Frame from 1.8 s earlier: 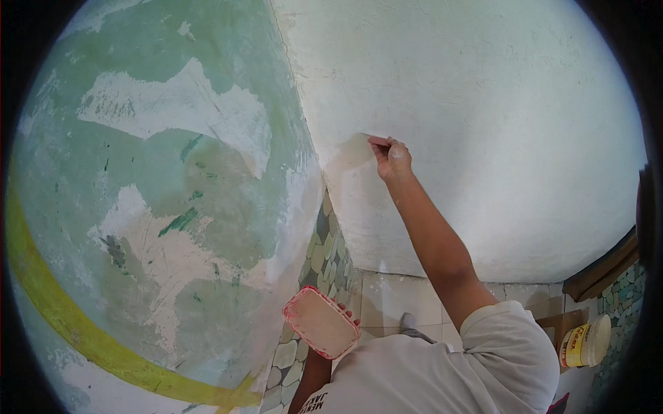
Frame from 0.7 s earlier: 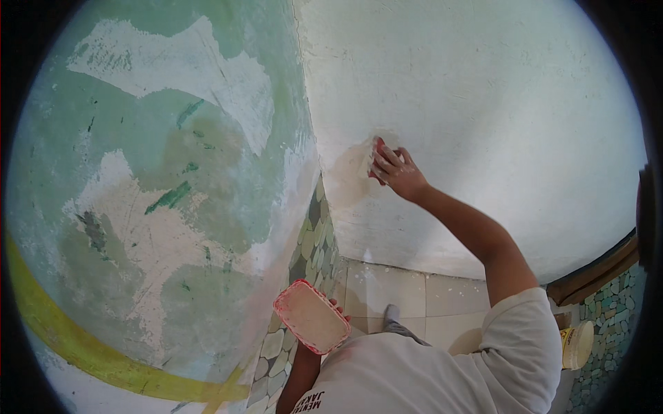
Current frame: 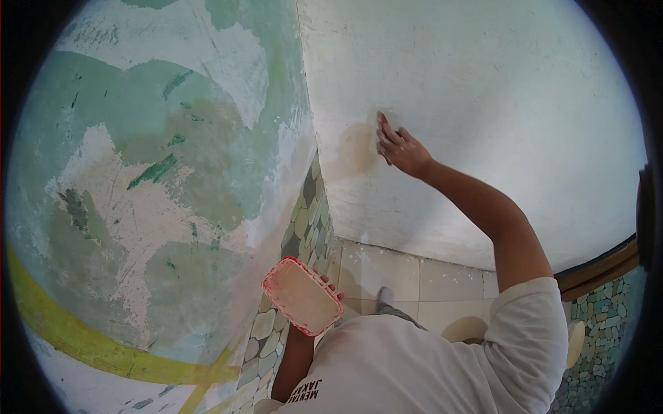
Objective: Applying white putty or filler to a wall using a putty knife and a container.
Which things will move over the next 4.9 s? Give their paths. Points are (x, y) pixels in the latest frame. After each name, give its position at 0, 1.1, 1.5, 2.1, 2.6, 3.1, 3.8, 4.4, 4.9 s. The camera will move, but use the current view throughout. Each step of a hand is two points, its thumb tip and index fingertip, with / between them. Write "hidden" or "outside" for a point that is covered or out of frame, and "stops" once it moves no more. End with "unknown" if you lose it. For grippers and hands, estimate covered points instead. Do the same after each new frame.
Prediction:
red plastic putty knife: (383, 128) (409, 165) (377, 192) (387, 131) (369, 211) (330, 288) (316, 279) (320, 283) (315, 296)
red rectangular putty container: (302, 296) (298, 304) (301, 304) (297, 310) (305, 299) (316, 291) stops
left hand: (286, 289)/(314, 273) (284, 292)/(310, 279) (290, 298)/(311, 286) (284, 299)/(310, 284) (283, 291)/(306, 276) (275, 286)/(304, 264) (275, 292)/(305, 266) stops
right hand: (394, 154)/(388, 142) (415, 182)/(406, 169) (374, 188)/(376, 184) (393, 130)/(390, 125) (394, 214)/(383, 201) (346, 296)/(342, 287) (331, 293)/(330, 285) (331, 295)/(328, 286) (330, 303)/(326, 292)

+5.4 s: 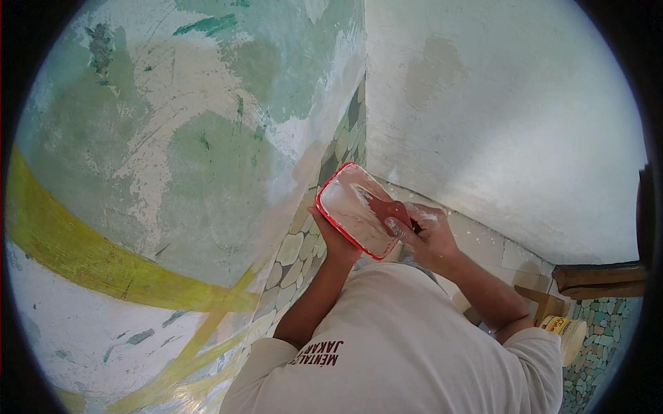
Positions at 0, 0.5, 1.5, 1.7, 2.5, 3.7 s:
red plastic putty knife: (384, 209) (394, 221) (443, 167) (440, 150) (412, 145) (413, 144)
red rectangular putty container: (356, 211) (355, 209) (353, 206) (347, 203) (348, 178) (343, 184)
right hand: (396, 222)/(394, 213) (402, 232)/(398, 225) (456, 175)/(448, 166) (443, 156)/(439, 150) (416, 142)/(414, 139) (415, 141)/(415, 140)

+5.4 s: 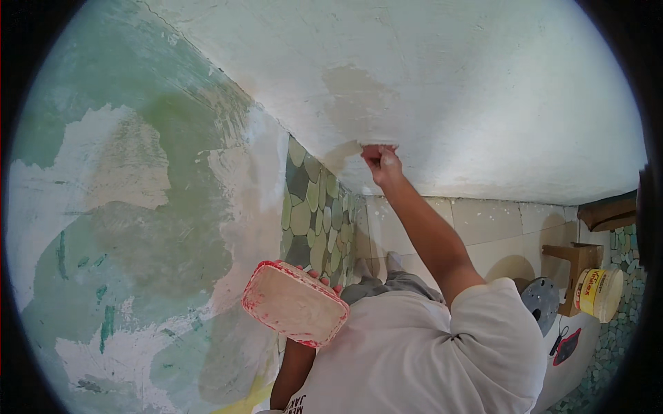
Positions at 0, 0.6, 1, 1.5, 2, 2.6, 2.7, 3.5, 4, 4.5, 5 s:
red plastic putty knife: (377, 150) (373, 136) (356, 143) (367, 109) (361, 78) (413, 274) (409, 304) (411, 393) (446, 381) (451, 390) (438, 399)
red rectangular putty container: (295, 303) (294, 303) (288, 302) (287, 307) (289, 326) (315, 338) (323, 332) (389, 360) (428, 376) (438, 381) (435, 390)
left hand: (277, 293)/(292, 273) (278, 292)/(295, 271) (276, 295)/(290, 272) (271, 306)/(291, 277) (274, 322)/(291, 300) (291, 338)/(313, 323) (299, 333)/(322, 319) (352, 363)/(381, 334) (390, 379)/(425, 354) (397, 390)/(435, 357) (395, 403)/(433, 366)
right hand: (375, 147)/(369, 144) (378, 133)/(373, 130) (360, 137)/(356, 133) (376, 113)/(371, 105) (376, 70)/(363, 70) (421, 286)/(416, 270) (420, 319)/(417, 298) (427, 399)/(426, 394) (452, 388)/(454, 381) (459, 396)/(462, 388) (452, 401)/(452, 395)

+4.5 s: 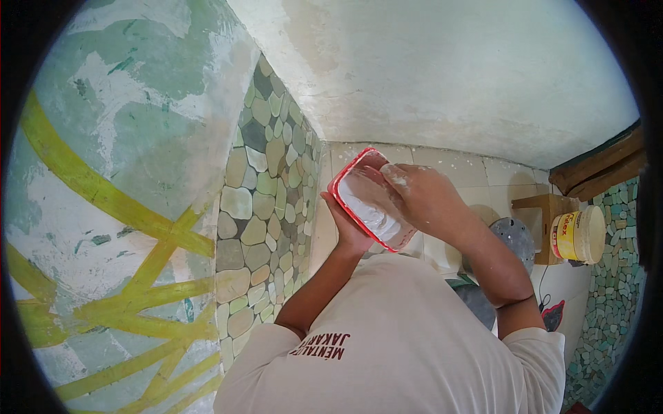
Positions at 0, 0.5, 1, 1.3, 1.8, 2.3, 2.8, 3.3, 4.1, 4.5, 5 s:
red plastic putty knife: (377, 177) (364, 194) (354, 204) (355, 205) (356, 199) (332, 168) (300, 109) (323, 95) (348, 88) (359, 98) (357, 95)
red rectangular putty container: (371, 201) (365, 202) (358, 203) (360, 202) (362, 202) (342, 179) (314, 128) (304, 108) (306, 125) (274, 134) (260, 135)
left hand: (319, 194)/(361, 165) (314, 201)/(358, 169) (309, 202)/(351, 171) (311, 200)/(354, 173) (314, 200)/(357, 172) (299, 177)/(338, 153) (275, 125)/(313, 106) (271, 103)/(306, 92) (291, 117)/(312, 115) (265, 126)/(287, 120) (254, 130)/(274, 123)
right hand: (391, 190)/(393, 182) (386, 203)/(382, 190) (377, 212)/(376, 202) (378, 213)/(378, 202) (372, 211)/(377, 205) (349, 177)/(358, 173) (311, 116)/(315, 113) (335, 90)/(333, 94) (356, 93)/(356, 90) (358, 101)/(360, 99) (354, 94)/(359, 93)

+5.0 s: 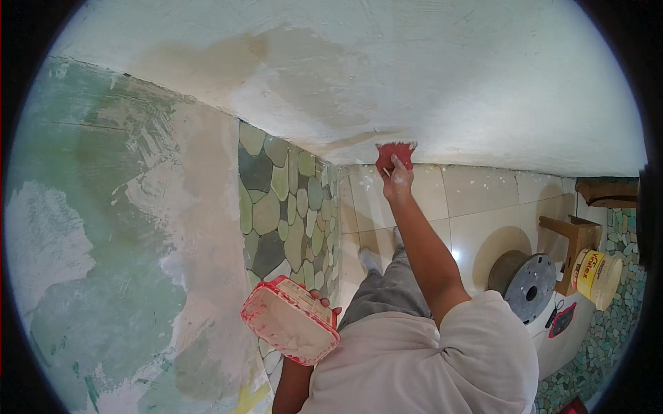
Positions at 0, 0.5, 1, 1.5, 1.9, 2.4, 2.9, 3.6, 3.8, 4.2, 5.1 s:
red plastic putty knife: (395, 154) (378, 143) (358, 119) (365, 161) (357, 135) (367, 140) (368, 133) (407, 129) (357, 129) (389, 129) (360, 336)
red rectangular putty container: (291, 321) (283, 320) (279, 330) (276, 335) (274, 336) (271, 331) (273, 331) (277, 327) (273, 326) (275, 322) (317, 278)
left hand: (280, 311)/(302, 288) (269, 309)/(294, 285) (266, 322)/(291, 297) (262, 329)/(286, 306) (262, 327)/(284, 305) (258, 323)/(280, 302) (260, 323)/(285, 303) (259, 320)/(290, 299) (263, 316)/(286, 297) (262, 313)/(289, 295) (291, 276)/(310, 250)
right hand: (391, 154)/(395, 148) (374, 144)/(379, 139) (356, 116)/(362, 112) (366, 164)/(364, 157) (357, 131)/(358, 126) (364, 140)/(364, 134) (362, 133)/(365, 128) (395, 131)/(395, 127) (352, 137)/(350, 136) (381, 130)/(380, 126) (378, 360)/(377, 344)

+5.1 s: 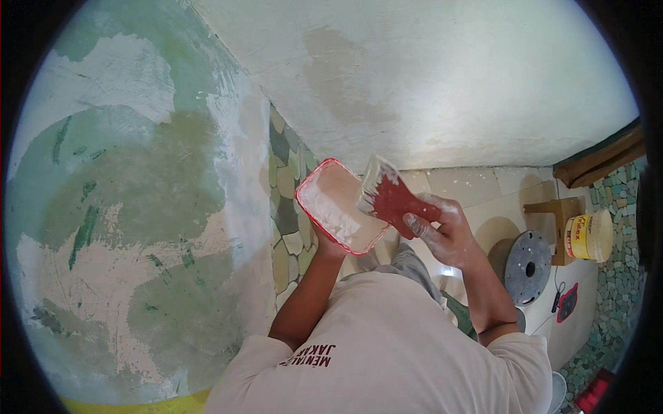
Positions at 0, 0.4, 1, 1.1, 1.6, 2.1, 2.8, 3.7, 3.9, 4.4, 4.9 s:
red plastic putty knife: (391, 197) (406, 200) (408, 204) (406, 209) (396, 219) (397, 219) (389, 211) (412, 196) (408, 188) (388, 167) (374, 147)
red rectangular putty container: (339, 207) (373, 202) (362, 199) (358, 199) (351, 201) (346, 199) (347, 199) (349, 204) (344, 207) (332, 203) (317, 220)
left hand: (316, 204)/(331, 184) (318, 196)/(357, 173) (307, 199)/(342, 167) (306, 201)/(339, 168) (303, 205)/(336, 173) (299, 204)/(336, 172) (300, 206)/(334, 176) (328, 205)/(344, 182) (319, 202)/(343, 185) (312, 202)/(333, 186) (299, 217)/(324, 199)
right hand: (410, 218)/(405, 206) (427, 222)/(420, 209) (426, 221)/(418, 220) (424, 226)/(415, 223) (415, 236)/(406, 231) (419, 226)/(412, 229) (415, 219)/(401, 213) (427, 209)/(420, 198) (424, 203)/(415, 193) (409, 177)/(397, 171) (381, 157)/(376, 154)

